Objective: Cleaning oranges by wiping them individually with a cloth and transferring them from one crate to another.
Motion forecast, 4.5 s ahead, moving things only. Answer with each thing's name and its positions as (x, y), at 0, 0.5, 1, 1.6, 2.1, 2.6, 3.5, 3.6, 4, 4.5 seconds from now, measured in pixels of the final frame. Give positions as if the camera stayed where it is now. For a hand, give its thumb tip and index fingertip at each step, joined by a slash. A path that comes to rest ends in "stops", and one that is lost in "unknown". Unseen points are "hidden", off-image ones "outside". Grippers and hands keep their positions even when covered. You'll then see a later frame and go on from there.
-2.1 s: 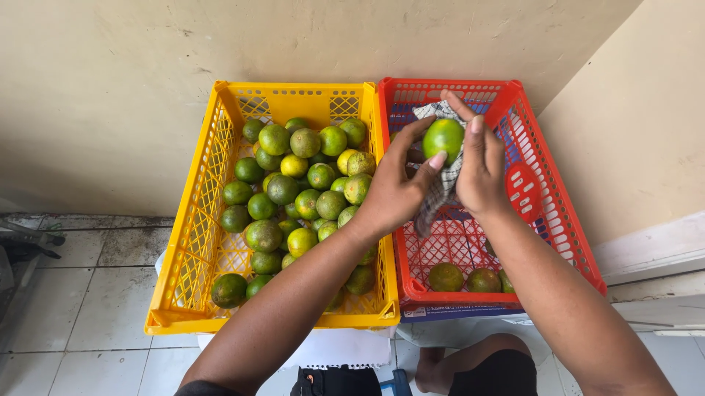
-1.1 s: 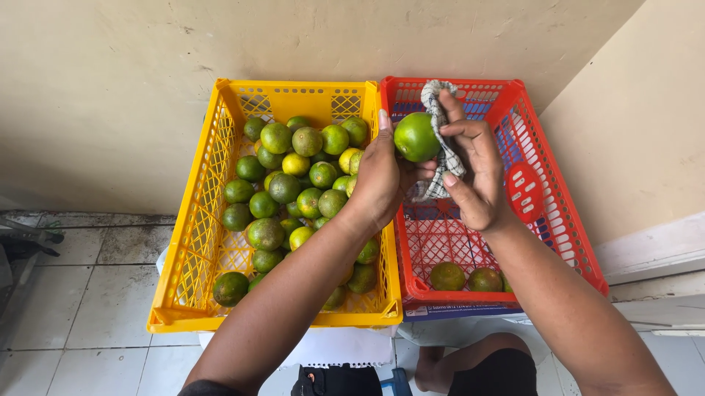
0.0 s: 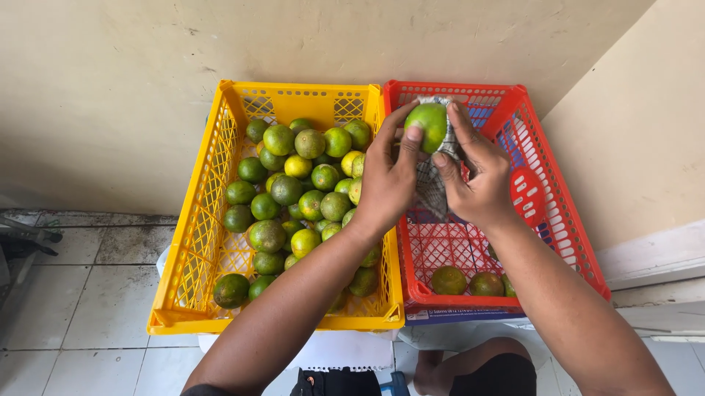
checkered cloth: (434, 176) (443, 195) (445, 189) (446, 182) (448, 178) (430, 180) (433, 184) (433, 184) (432, 188) (428, 181)
bright green orange: (425, 126) (441, 133) (445, 137) (445, 136) (443, 136) (425, 132) (424, 136) (423, 139) (434, 135) (422, 143)
left hand: (415, 127)/(415, 101) (444, 150)/(456, 114) (442, 150)/(468, 121) (436, 143)/(452, 110) (444, 145)/(450, 109) (418, 131)/(421, 104) (424, 127)/(423, 116) (421, 127)/(421, 118) (421, 126)/(429, 107) (423, 132)/(422, 115)
right hand: (437, 155)/(452, 109) (476, 138)/(465, 106) (473, 131)/(460, 101) (475, 137)/(461, 106) (469, 137)/(461, 104) (446, 146)/(439, 104) (430, 157)/(435, 111) (425, 161)/(433, 113) (433, 157)/(450, 104) (409, 172)/(433, 116)

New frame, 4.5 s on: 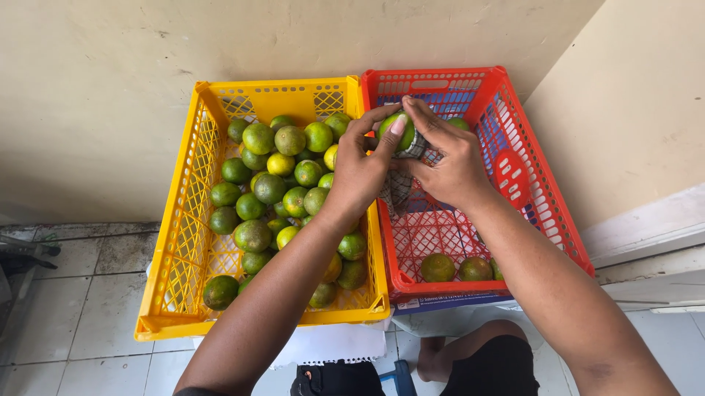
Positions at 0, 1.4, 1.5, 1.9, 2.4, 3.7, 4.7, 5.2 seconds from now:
checkered cloth: (405, 171) (449, 147) (448, 146) (439, 173) (436, 165) (437, 182) (451, 161) (422, 151)
bright green orange: (397, 132) (307, 175) (300, 178) stops
green orange: (458, 126) (458, 126) (458, 126) (458, 126) (451, 131) (425, 149) (407, 143) (388, 132)
left hand: (397, 121)/(396, 104) (315, 161)/(310, 132) (336, 151)/(337, 115) (381, 155)/(369, 150) (356, 144)/(348, 143) (416, 142)/(405, 149) (417, 137)/(402, 128) (391, 117)/(382, 112)
right hand: (386, 163)/(404, 104) (465, 126)/(473, 110) (461, 137)/(462, 118) (450, 178)/(451, 155) (448, 165)/(446, 134) (412, 172)/(403, 161) (437, 112)/(439, 142) (439, 138)/(422, 130)

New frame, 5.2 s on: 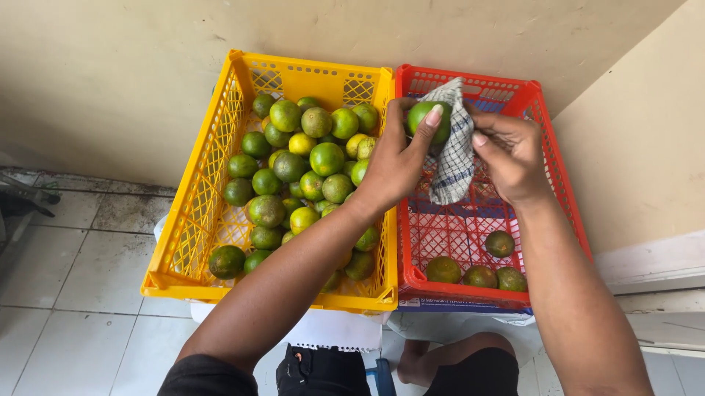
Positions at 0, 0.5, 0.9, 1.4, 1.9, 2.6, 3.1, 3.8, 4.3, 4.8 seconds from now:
checkered cloth: (453, 148) (451, 170) (438, 166) (443, 153) (438, 155) (442, 160) (445, 156) (444, 163) (457, 164) (432, 160)
green orange: (428, 122) (439, 124) (435, 117) (433, 116) (429, 121) (440, 117) (442, 113) (446, 128) (444, 132) (432, 120)
left hand: (431, 108)/(419, 103) (462, 140)/(426, 92) (451, 128)/(433, 92) (410, 108)/(422, 96) (404, 104)/(418, 107) (440, 120)/(445, 88) (439, 122)/(448, 83) (434, 116)/(449, 97) (453, 136)/(455, 108) (427, 113)/(430, 98)
right hand: (473, 138)/(456, 127) (472, 133)/(454, 100) (457, 139)/(452, 100) (440, 141)/(447, 103) (436, 144)/(447, 103) (466, 133)/(463, 98) (452, 131)/(463, 95) (466, 135)/(466, 96) (478, 126)/(459, 98) (442, 146)/(443, 114)

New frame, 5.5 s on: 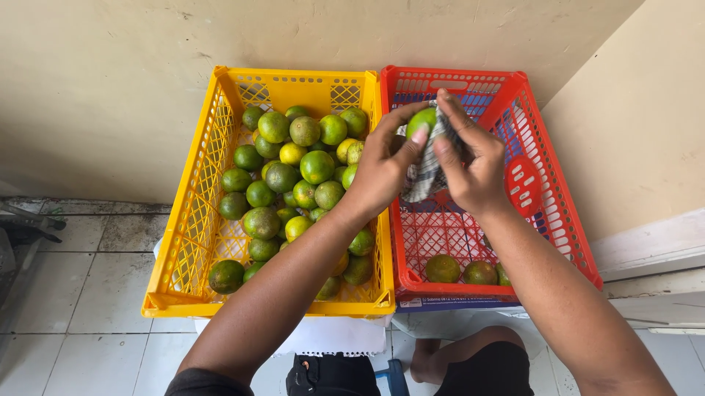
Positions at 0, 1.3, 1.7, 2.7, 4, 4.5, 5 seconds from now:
checkered cloth: (426, 165) (439, 170) (430, 169) (443, 165) (428, 158) (429, 166) (432, 176)
green orange: (422, 125) (431, 129) (424, 131) (436, 136) (419, 119) (421, 125) (424, 131)
left hand: (424, 128)/(426, 103) (423, 126)/(432, 104) (408, 119)/(416, 115) (436, 142)/(439, 108) (396, 120)/(403, 99) (410, 121)/(422, 99) (404, 119)/(417, 108)
right hand: (441, 138)/(440, 96) (457, 125)/(446, 100) (438, 132)/(434, 106) (470, 126)/(449, 86) (430, 140)/(427, 115) (433, 141)/(440, 104) (442, 131)/(440, 106)

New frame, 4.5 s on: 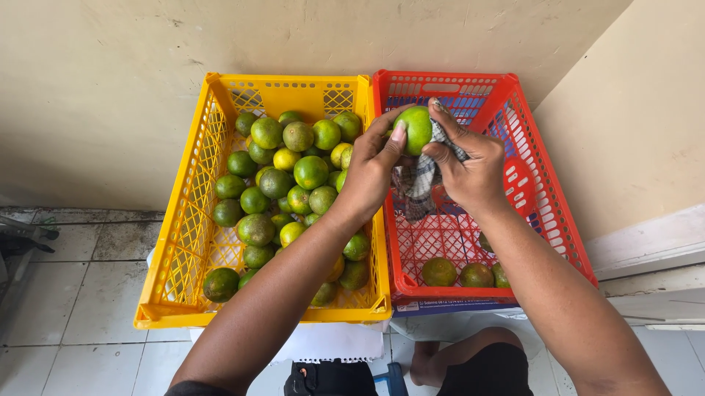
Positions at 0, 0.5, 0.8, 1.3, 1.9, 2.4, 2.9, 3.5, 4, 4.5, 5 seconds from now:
checkered cloth: (422, 171) (425, 180) (424, 167) (428, 154) (426, 164) (419, 165) (417, 159) (419, 165) stops
left hand: (401, 126)/(414, 104) (395, 124)/(409, 113) (416, 135)/(417, 103) (416, 132)/(418, 99) (421, 134)/(421, 104) (414, 122)/(413, 113) (387, 119)/(401, 111) (386, 120)/(399, 106) (385, 119)/(398, 113) (391, 120)/(405, 109) (392, 124)/(399, 110)
right hand: (425, 145)/(431, 108) (434, 136)/(431, 111) (427, 148)/(440, 104) (442, 136)/(435, 96) (438, 139)/(439, 96) (423, 148)/(417, 117) (418, 148)/(415, 112) (422, 143)/(427, 97) (416, 145)/(422, 100) (415, 152)/(418, 110) (424, 147)/(428, 108)

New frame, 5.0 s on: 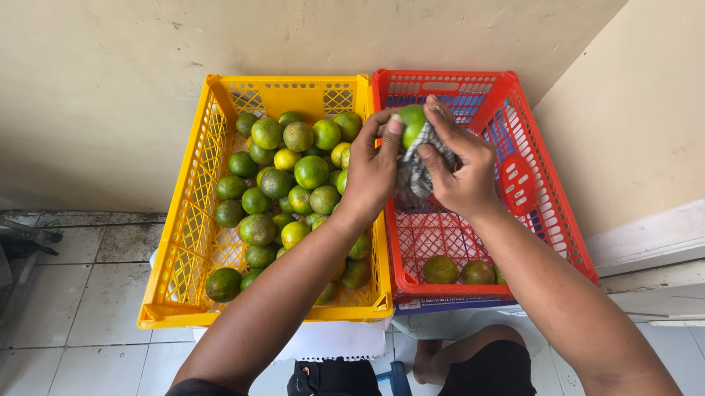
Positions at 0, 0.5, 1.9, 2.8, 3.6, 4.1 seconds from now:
checkered cloth: (416, 167) (414, 171) (428, 168) (421, 162) (430, 173) (438, 175)
bright green orange: (311, 172) (311, 172) (311, 172) (311, 172) (311, 172) (292, 171)
green orange: (411, 125) (407, 128) (423, 139) (409, 130) (359, 140) hidden
left hand: (391, 122)/(398, 108) (397, 121)/(406, 111) (423, 141)/(428, 106) (402, 125)/(413, 111) (362, 138)/(348, 120) (357, 147)/(342, 136)
right hand: (423, 144)/(426, 105) (420, 143)/(420, 106) (440, 130)/(429, 100) (417, 142)/(423, 99) (424, 135)/(410, 124) (431, 132)/(420, 121)

